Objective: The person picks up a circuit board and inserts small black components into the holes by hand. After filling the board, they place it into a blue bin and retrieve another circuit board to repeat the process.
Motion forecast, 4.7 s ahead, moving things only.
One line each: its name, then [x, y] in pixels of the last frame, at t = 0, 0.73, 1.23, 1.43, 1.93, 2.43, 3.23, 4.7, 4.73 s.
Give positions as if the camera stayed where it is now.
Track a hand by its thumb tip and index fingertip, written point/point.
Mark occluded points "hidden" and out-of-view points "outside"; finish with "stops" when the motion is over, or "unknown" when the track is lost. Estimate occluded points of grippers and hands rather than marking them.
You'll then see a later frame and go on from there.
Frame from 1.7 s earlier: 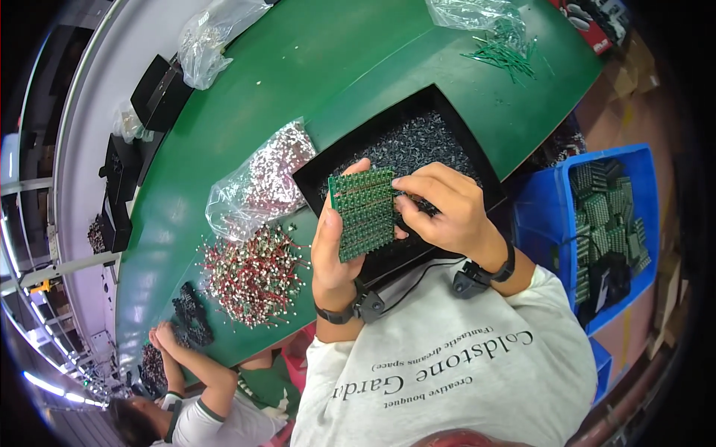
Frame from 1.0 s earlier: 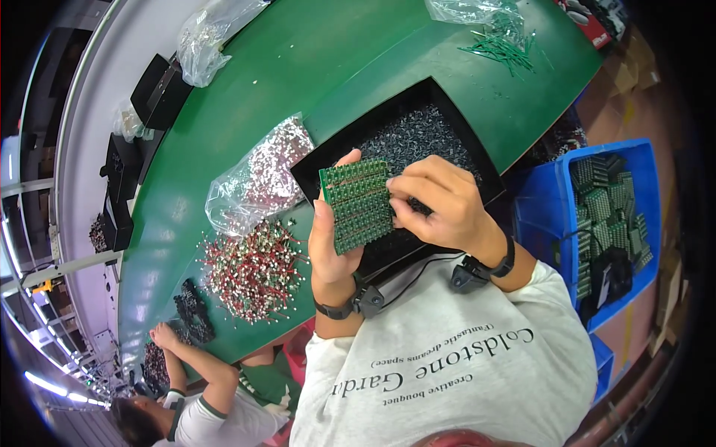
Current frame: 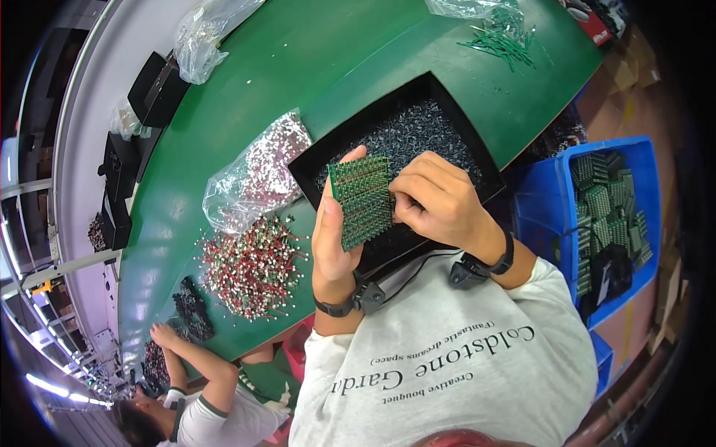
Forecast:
right hand: [404, 190]/[401, 187] [404, 191]/[400, 185] [402, 193]/[397, 184] [405, 190]/[399, 180] [396, 201]/[389, 188] [393, 204]/[390, 195] [400, 198]/[394, 191] [391, 205]/[390, 195] [392, 205]/[390, 196]

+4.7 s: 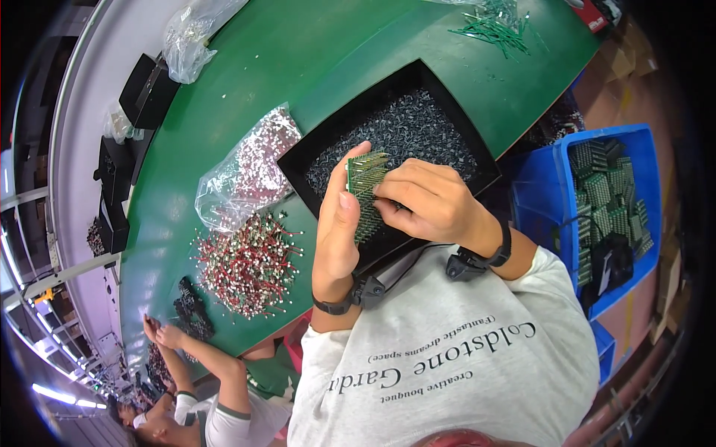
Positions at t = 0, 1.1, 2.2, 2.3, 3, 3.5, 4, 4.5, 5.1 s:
green circuit board: [365, 192] [367, 184] [392, 120] [399, 128] [407, 140] [401, 141] [412, 153] [403, 162] [380, 201]
left hand: [342, 192]/[364, 148] [345, 184]/[361, 141] [399, 139]/[406, 119] [402, 146]/[412, 128] [416, 165]/[420, 131] [412, 167]/[417, 138] [420, 178]/[421, 146] [418, 195]/[419, 155] [346, 181]/[399, 155]
right hand: [385, 198]/[382, 189] [388, 191]/[385, 179] [415, 147]/[419, 134] [424, 149]/[420, 131] [433, 150]/[435, 129] [428, 163]/[426, 138] [436, 166]/[435, 145] [429, 188]/[430, 169] [388, 206]/[385, 195]

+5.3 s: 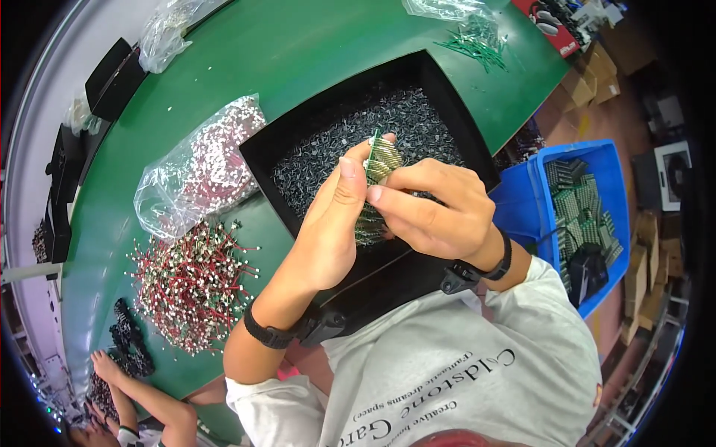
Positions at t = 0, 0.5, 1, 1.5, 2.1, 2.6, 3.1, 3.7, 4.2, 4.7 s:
green circuit board: [377, 179] [382, 191] [372, 183] [357, 170] [355, 179] [353, 178] [349, 175] [339, 167] [347, 172] [346, 169]
left hand: [346, 148]/[393, 139] [374, 173]/[390, 149] [357, 165]/[379, 145] [311, 129]/[363, 116] [323, 141]/[365, 123] [320, 141]/[364, 124] [309, 139]/[353, 118] [297, 142]/[335, 111] [316, 142]/[349, 118] [317, 144]/[342, 115]
right hand: [382, 200]/[376, 191] [387, 215]/[382, 207] [381, 211]/[376, 203] [402, 174]/[401, 159] [377, 187]/[376, 176] [371, 180]/[373, 165] [376, 178]/[380, 171] [354, 214]/[344, 193] [360, 209]/[362, 190] [356, 207]/[356, 193]

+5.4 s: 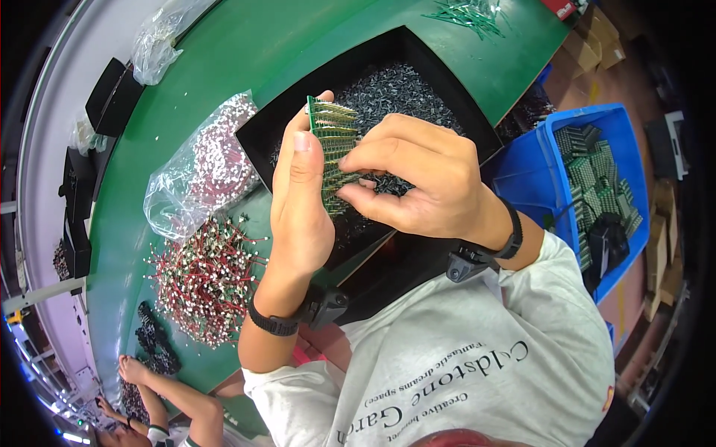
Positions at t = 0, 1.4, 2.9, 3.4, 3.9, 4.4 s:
left hand: [295, 124]/[330, 96] [289, 127]/[331, 97] [360, 93]/[384, 89] [334, 91]/[377, 92] [339, 84]/[379, 86] [339, 86]/[376, 86]
right hand: [354, 189]/[347, 163] [370, 176]/[366, 156] [415, 117]/[409, 99] [362, 147]/[379, 127] [367, 143]/[385, 126] [365, 145]/[382, 120]

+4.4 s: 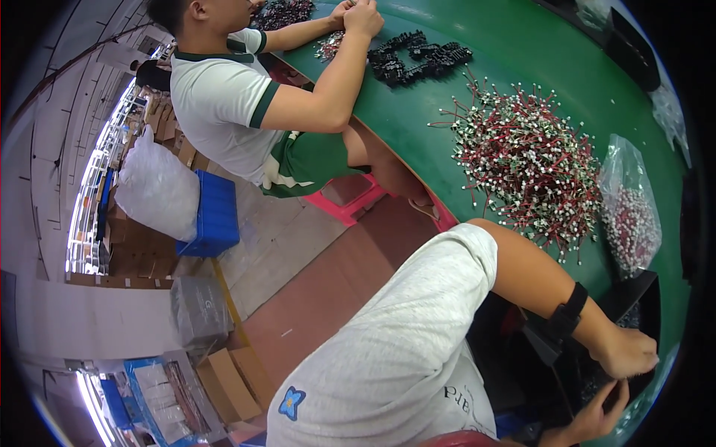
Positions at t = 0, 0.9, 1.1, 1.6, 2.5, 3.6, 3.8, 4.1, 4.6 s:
green circuit board: hidden hidden hidden [632, 361] [633, 353] [635, 348] stops
left hand: [651, 359]/[638, 370] [648, 363]/[638, 369] [647, 372]/[635, 379] [659, 337]/[652, 350] [662, 319]/[655, 338] [662, 314]/[655, 334] [661, 315]/[655, 335] [661, 323]/[660, 324] [663, 311]/[660, 326]
right hand: [621, 368]/[624, 373] [611, 384]/[619, 378] [608, 389]/[616, 385] [605, 376]/[616, 377] stops

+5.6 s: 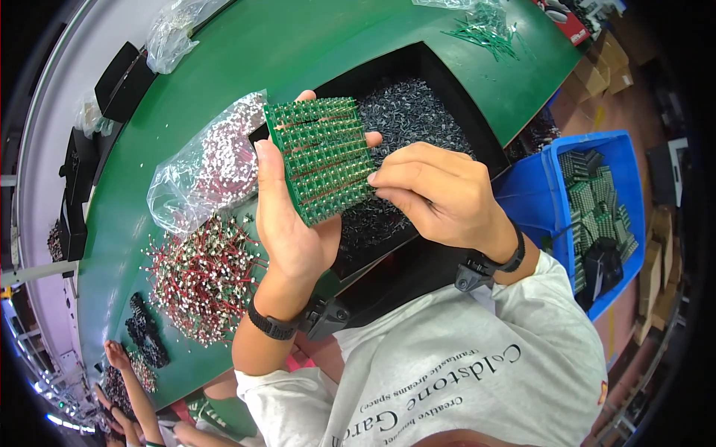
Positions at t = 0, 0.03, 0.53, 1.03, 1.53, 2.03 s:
green circuit board: [322, 159] [323, 158] [335, 162] [330, 161] [341, 162] [339, 162]
left hand: [250, 142]/[309, 97] [251, 142]/[310, 96] [268, 139]/[322, 98] [264, 138]/[322, 100] [272, 137]/[330, 99] [270, 139]/[328, 98]
right hand: [383, 191]/[378, 175] [385, 190]/[379, 177] [372, 205]/[369, 184] [373, 204]/[372, 182] [389, 198]/[384, 188] [376, 211]/[371, 186]

